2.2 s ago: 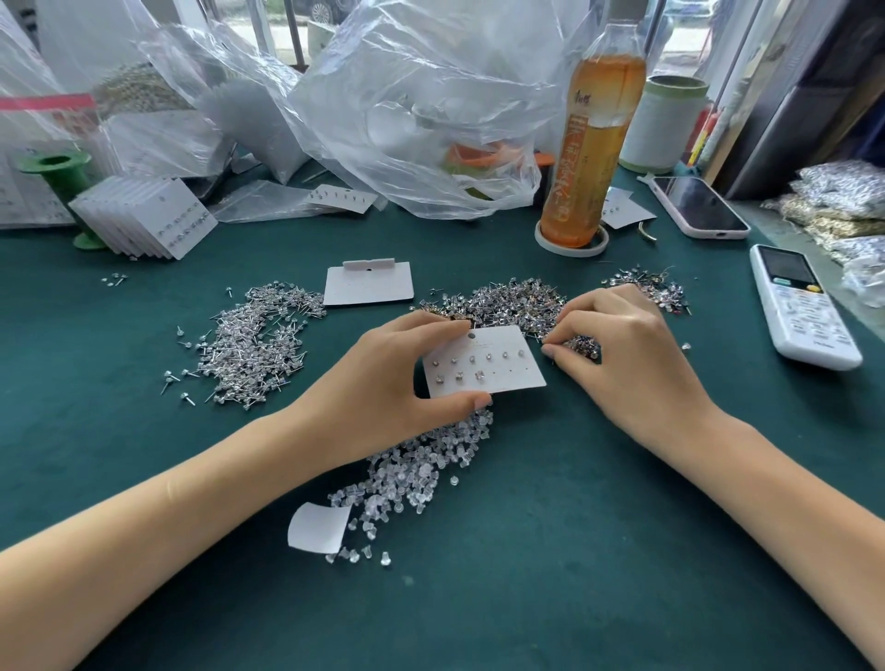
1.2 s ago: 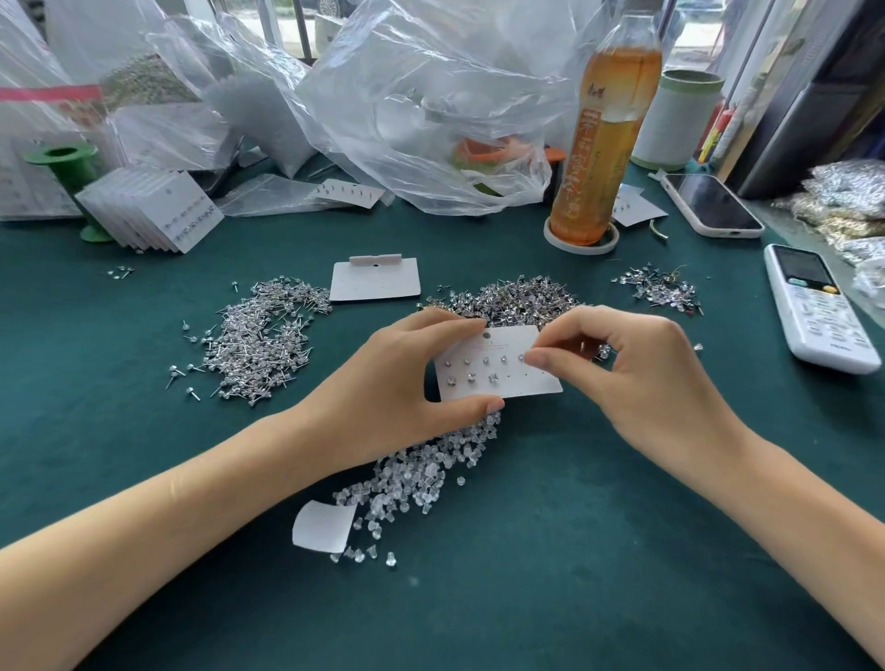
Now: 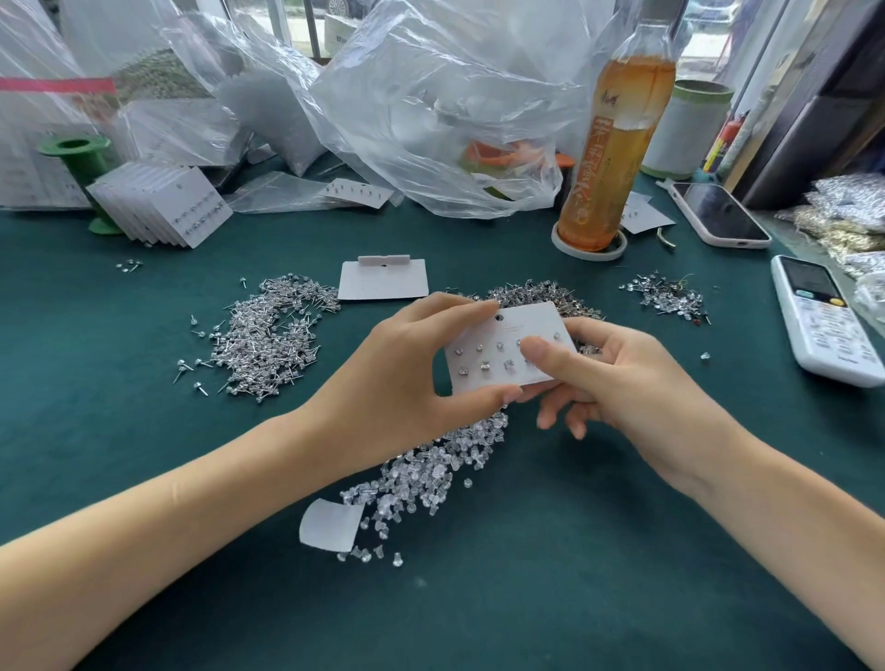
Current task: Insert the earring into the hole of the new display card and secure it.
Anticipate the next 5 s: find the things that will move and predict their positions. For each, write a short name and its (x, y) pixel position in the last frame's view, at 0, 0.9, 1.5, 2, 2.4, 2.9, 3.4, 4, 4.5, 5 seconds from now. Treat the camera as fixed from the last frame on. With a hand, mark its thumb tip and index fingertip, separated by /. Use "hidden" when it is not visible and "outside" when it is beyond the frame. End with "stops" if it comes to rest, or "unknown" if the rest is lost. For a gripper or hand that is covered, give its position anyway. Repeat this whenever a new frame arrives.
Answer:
white earring display card: (509, 349) (531, 330) (548, 322) (474, 408) (471, 430) (469, 436) (466, 438) (469, 442) stops
left hand: (515, 395)/(501, 301) (476, 300)/(474, 262) (460, 392)/(466, 387) (476, 344)/(477, 353) (497, 384)/(497, 387) (494, 389)/(495, 395) (492, 397)/(494, 404) (496, 405)/(496, 412) (492, 408)/(498, 412) (489, 408)/(493, 413)
right hand: (526, 347)/(512, 333) (528, 352)/(526, 321) (542, 338)/(545, 309) (522, 379)/(505, 390) (508, 395)/(487, 406) (504, 398)/(485, 410) stops

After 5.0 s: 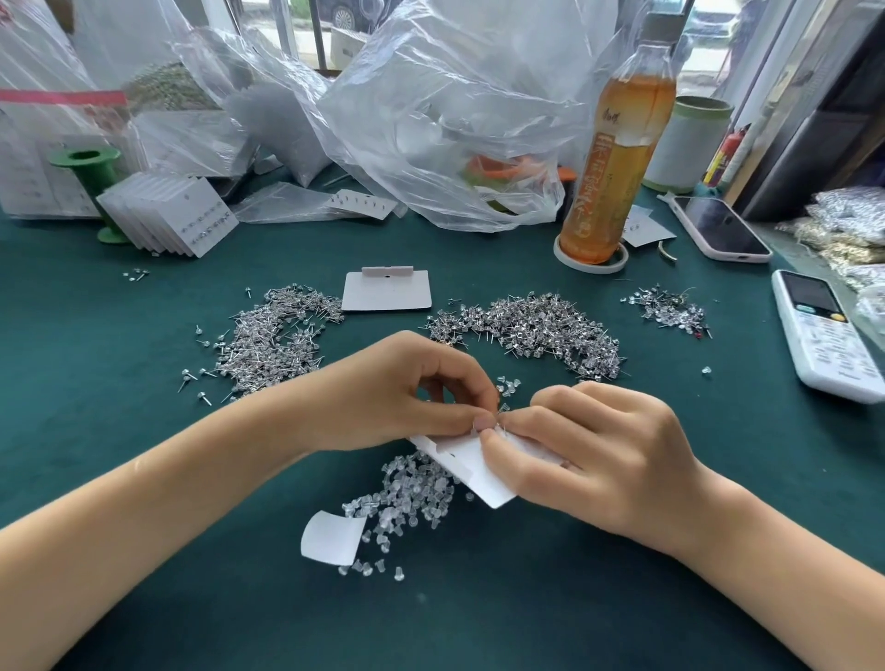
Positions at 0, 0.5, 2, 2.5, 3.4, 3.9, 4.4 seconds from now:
white earring display card: (473, 459) (513, 374) (477, 452) (475, 451) (461, 435) (465, 444) (469, 454)
left hand: (492, 423)/(497, 427) (470, 334)/(484, 341) (511, 407)/(526, 390) (508, 415)/(522, 401) (495, 409)/(514, 396) (499, 406)/(514, 389) (504, 416)/(516, 400)
right hand: (504, 417)/(489, 427) (535, 377)/(538, 375) (510, 420)/(495, 423) (513, 417)/(495, 419) (505, 407)/(475, 395) (525, 408)/(475, 422) (536, 409)/(477, 426)

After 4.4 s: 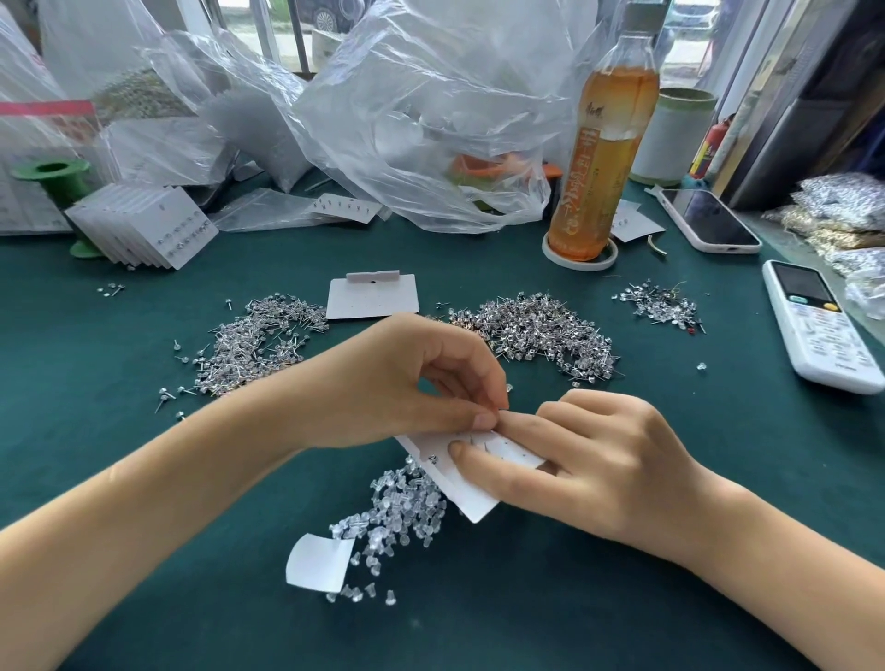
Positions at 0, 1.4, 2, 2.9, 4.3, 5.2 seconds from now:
white earring display card: (459, 466) (481, 352) (487, 370) (490, 377) (490, 380) (495, 383)
silver stud earring: hidden hidden (542, 372) (523, 386) (517, 390) (524, 394)
silver stud earring: hidden hidden hidden hidden (585, 365) (537, 391)
left hand: (494, 425)/(506, 409) (501, 396)/(488, 282) (513, 416)/(506, 294) (522, 421)/(515, 300) (512, 424)/(506, 299) (521, 428)/(517, 302)
right hand: (527, 416)/(467, 437) (579, 394)/(574, 387) (549, 384)/(551, 376) (531, 390)/(524, 381) (588, 369)/(592, 370) (545, 403)/(534, 392)

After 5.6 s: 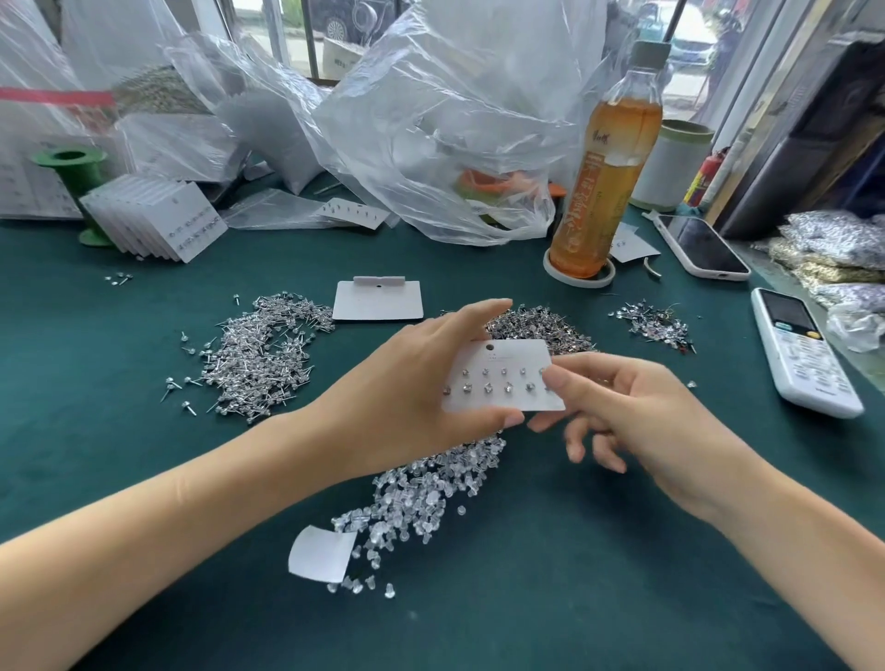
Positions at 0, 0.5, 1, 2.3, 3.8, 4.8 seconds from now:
white earring display card: (501, 376) (504, 374) (546, 328) (506, 365) (463, 454) (471, 457)
left hand: (523, 422)/(516, 297) (528, 429)/(518, 292) (447, 391)/(454, 389) (456, 375)/(473, 373) (512, 413)/(509, 421) (513, 428)/(513, 434)
right hand: (545, 375)/(526, 373) (538, 391)/(537, 371) (569, 352)/(576, 335) (527, 383)/(549, 374) (524, 418)/(509, 432) (529, 416)/(512, 431)

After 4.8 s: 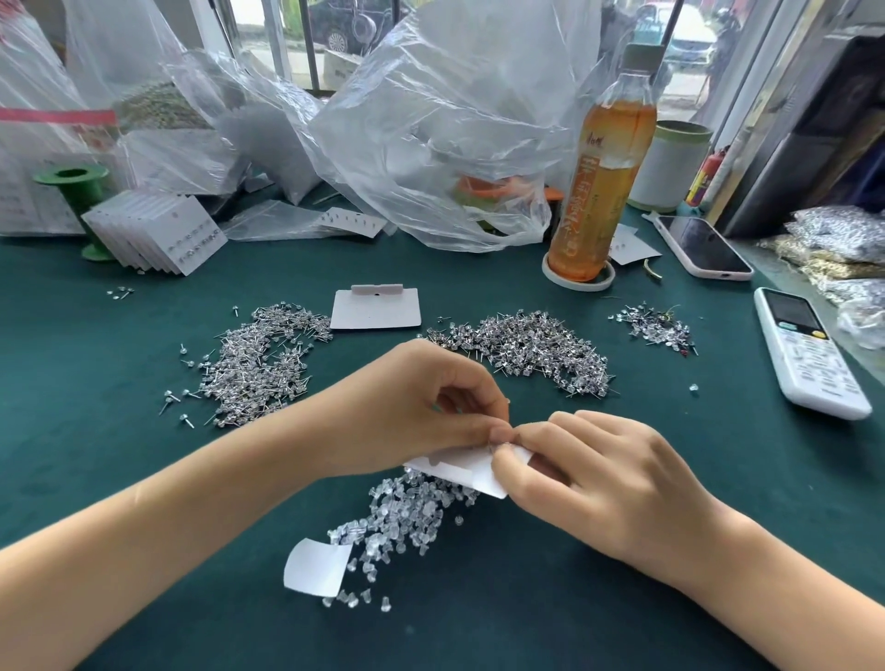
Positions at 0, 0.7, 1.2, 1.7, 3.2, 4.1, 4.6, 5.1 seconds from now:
white earring display card: (466, 466) (470, 457) (472, 463) (463, 469) (532, 341) (452, 468) (444, 478) (435, 483)
left hand: (508, 436)/(509, 442) (507, 420)/(508, 427) (506, 428)/(512, 439) (499, 434)/(500, 440) (465, 404)/(471, 403) (506, 415)/(502, 419) (506, 429)/(506, 433) (501, 436)/(500, 439)
right hand: (525, 424)/(507, 440) (526, 421)/(507, 429) (526, 424)/(508, 434) (523, 423)/(503, 436) (545, 370)/(574, 368) (523, 433)/(500, 442) (511, 443)/(493, 450) (506, 449)/(486, 456)

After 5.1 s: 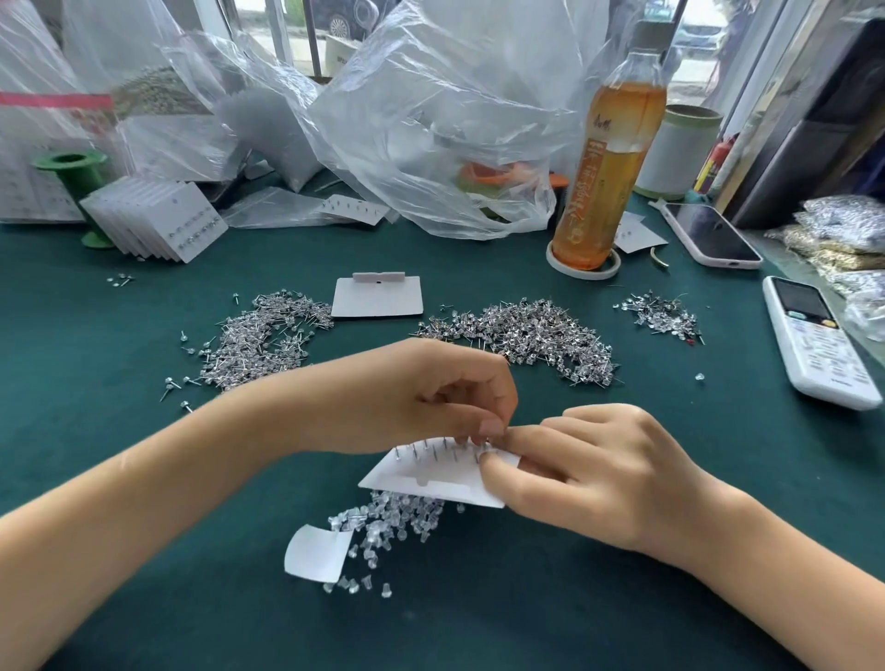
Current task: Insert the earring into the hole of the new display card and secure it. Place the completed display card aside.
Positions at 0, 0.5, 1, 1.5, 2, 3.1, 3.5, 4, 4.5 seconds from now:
white earring display card: (437, 470) (435, 473) (444, 468) (434, 471) (433, 471) (441, 436) (477, 340) (236, 218) (199, 222)
left hand: (505, 423)/(504, 427) (502, 434)/(504, 436) (506, 431)/(502, 438) (498, 440)/(500, 442) (497, 444)/(501, 445) (493, 340)/(483, 360) (407, 365)/(412, 363) (208, 259)/(213, 268) (187, 247)/(182, 259)
right hand: (509, 437)/(489, 443) (509, 433)/(484, 444) (519, 431)/(493, 448) (511, 437)/(484, 446) (511, 435)/(486, 451) (522, 414)/(498, 423) (501, 366)/(521, 340) (264, 213)/(258, 186) (206, 227)/(215, 202)

